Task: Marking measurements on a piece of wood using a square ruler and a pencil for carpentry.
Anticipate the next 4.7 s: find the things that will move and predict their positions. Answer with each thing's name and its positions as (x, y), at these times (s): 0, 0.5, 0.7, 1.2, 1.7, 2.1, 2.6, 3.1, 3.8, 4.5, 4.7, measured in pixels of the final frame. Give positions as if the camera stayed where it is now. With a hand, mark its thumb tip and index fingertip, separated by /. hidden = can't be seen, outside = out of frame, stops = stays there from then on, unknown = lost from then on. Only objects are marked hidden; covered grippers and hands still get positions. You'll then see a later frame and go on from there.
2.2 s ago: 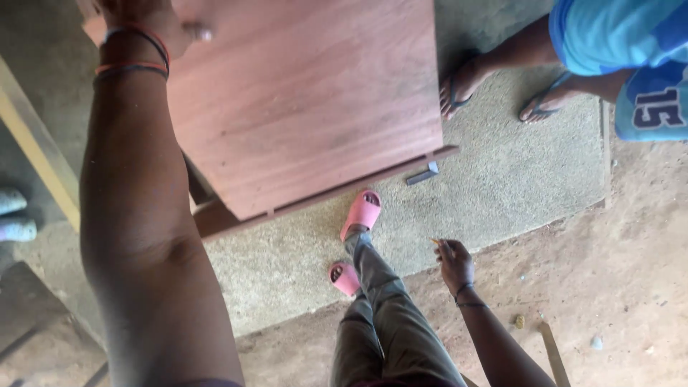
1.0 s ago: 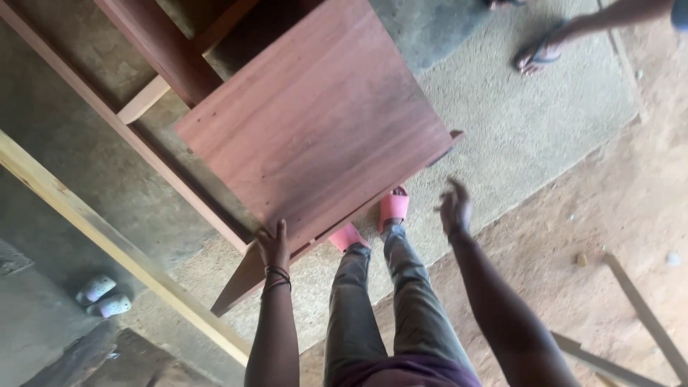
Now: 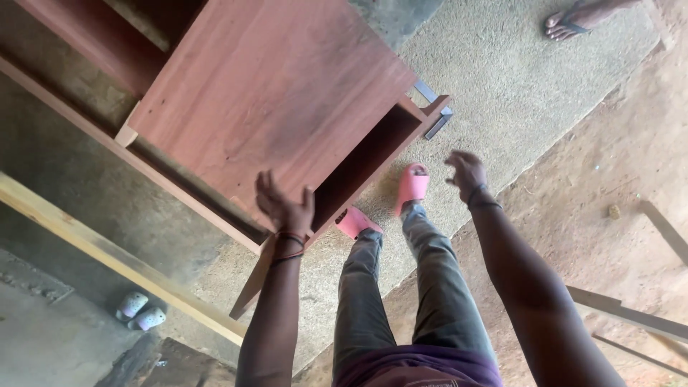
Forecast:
reddish plywood panel: (274, 95) (206, 131) stops
metal try square: (430, 97) (430, 97) (430, 97) (454, 59) (511, 39) (359, 119) (334, 135) (334, 139) stops
left hand: (305, 183)/(264, 170) (345, 161)/(301, 136) (350, 165)/(309, 136) (352, 161)/(310, 130) (333, 167)/(293, 144) (335, 177)/(286, 151) (347, 173)/(331, 118) (346, 179)/(333, 118) stops
right hand: (451, 156)/(450, 150) (447, 159)/(452, 166) (439, 135)/(449, 141) (446, 122)/(450, 124) (496, 147)/(495, 146) (380, 167)/(380, 160) (351, 154)/(353, 155) (355, 149)/(355, 156) (353, 156)/(353, 153) stops

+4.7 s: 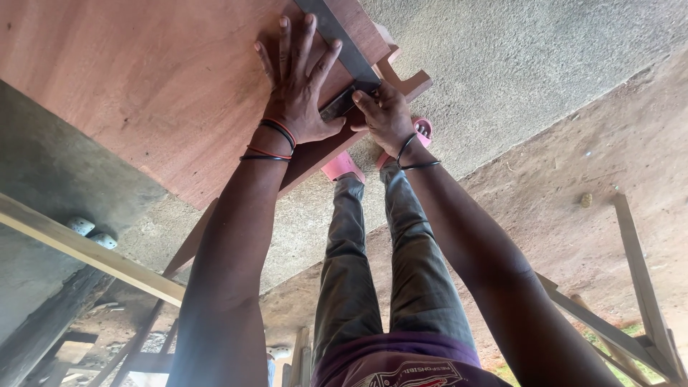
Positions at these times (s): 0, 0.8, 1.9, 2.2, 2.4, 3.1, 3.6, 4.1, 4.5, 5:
metal try square: (335, 35) (336, 38) (337, 39) (337, 38) (333, 30) outside outside outside outside (308, 0)

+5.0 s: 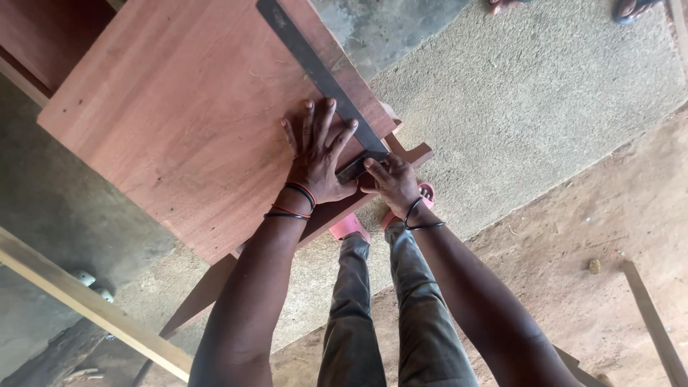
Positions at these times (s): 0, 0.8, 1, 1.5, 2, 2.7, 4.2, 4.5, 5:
metal try square: (328, 86) (322, 85) (324, 84) (318, 82) (319, 82) (321, 84) (326, 92) (324, 87) (295, 49)
short yellow pencil: hidden (398, 94) (326, 21) outside outside (320, 67) (398, 166) (435, 189) (411, 227)
left hand: (358, 183)/(357, 117) (351, 182)/(350, 120) (351, 182)/(349, 118) (349, 180)/(347, 112) (349, 181)/(347, 114) (349, 186)/(348, 122) (350, 188)/(352, 127) (348, 182)/(344, 161) (325, 146)/(318, 121)
right hand: (367, 160)/(367, 159) (388, 73)/(383, 70) (333, 16)/(329, 11) (275, 4)/outside (280, 9)/outside (329, 78)/(321, 68) (404, 172)/(395, 160) (447, 186)/(444, 192) (420, 234)/(417, 231)

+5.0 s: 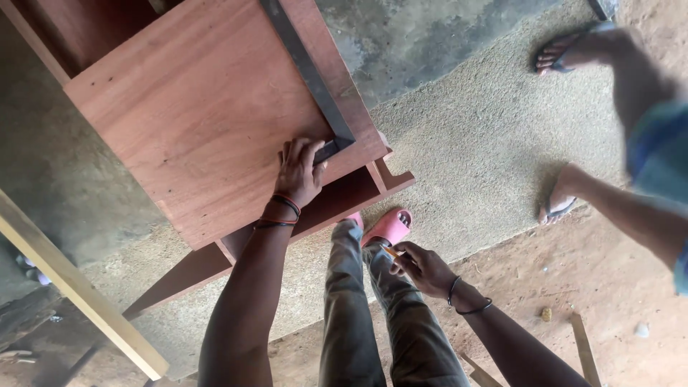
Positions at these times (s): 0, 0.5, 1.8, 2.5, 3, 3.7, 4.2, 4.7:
metal try square: (313, 78) (310, 62) stops
short yellow pencil: (390, 252) (395, 203) (386, 137) stops
left hand: (324, 166)/(322, 143) (323, 153)/(320, 130) (321, 154)/(318, 131) (315, 145)/(312, 121) stops
right hand: (397, 259)/(395, 256) (383, 209)/(390, 209) (368, 140)/(378, 139) stops

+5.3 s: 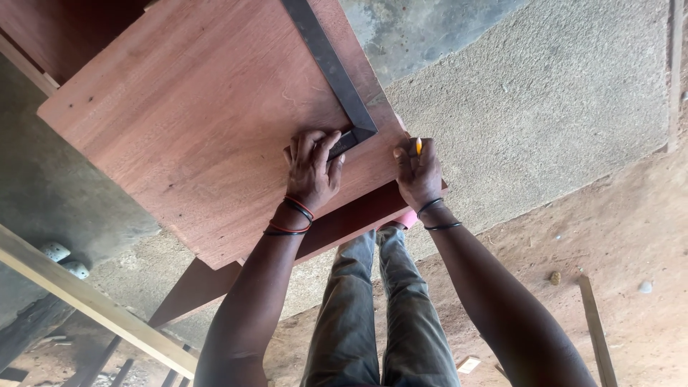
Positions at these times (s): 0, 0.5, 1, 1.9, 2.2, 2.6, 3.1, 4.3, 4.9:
metal try square: (332, 67) (334, 66) (333, 67) (332, 68) (332, 67) (331, 63) (328, 59) (317, 51) (317, 47)
short yellow pencil: (418, 146) (419, 146) (419, 147) (419, 146) (419, 147) (418, 146) (418, 144) outside (314, 17)
left hand: (341, 157)/(337, 131) (342, 158)/(338, 132) (342, 158)/(339, 132) (341, 158)/(338, 132) (342, 158)/(339, 132) (344, 147)/(330, 116) (330, 66)/(297, 9) (328, 69)/(293, 15) (328, 73)/(294, 16)
right hand: (398, 149)/(410, 148) (398, 150)/(411, 148) (398, 150)/(411, 149) (398, 150)/(410, 148) (399, 150)/(411, 149) (398, 150)/(409, 147) (399, 148)/(411, 145) outside (321, 29)/(321, 24)

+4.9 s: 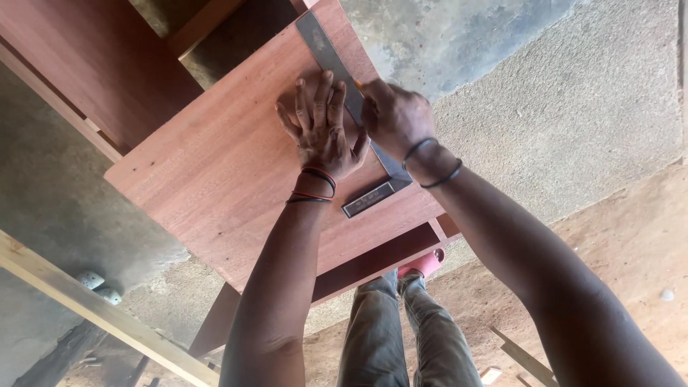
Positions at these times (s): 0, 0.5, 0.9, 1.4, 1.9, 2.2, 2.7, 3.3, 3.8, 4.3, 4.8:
metal try square: (358, 108) (361, 110) (359, 117) (259, 208) (289, 266) (294, 245) (383, 146) (403, 153) (404, 158) stops
short yellow pencil: (359, 86) (415, 147) (464, 257) (460, 293) (466, 296) (452, 279) (462, 260) (454, 252) stops
left hand: (367, 129)/(339, 82) (370, 129)/(339, 83) (386, 208)/(369, 184) (267, 293)/(256, 268) (285, 340)/(296, 324) (343, 306)/(334, 294) (409, 217)/(402, 199) (427, 225)/(422, 204) stops
right hand: (366, 96)/(365, 91) (417, 158)/(416, 149) (463, 261)/(463, 257) (462, 296)/(461, 291) (469, 298)/(468, 293) (456, 286)/(449, 277) (462, 271)/(457, 268) (455, 256)/(449, 252) stops

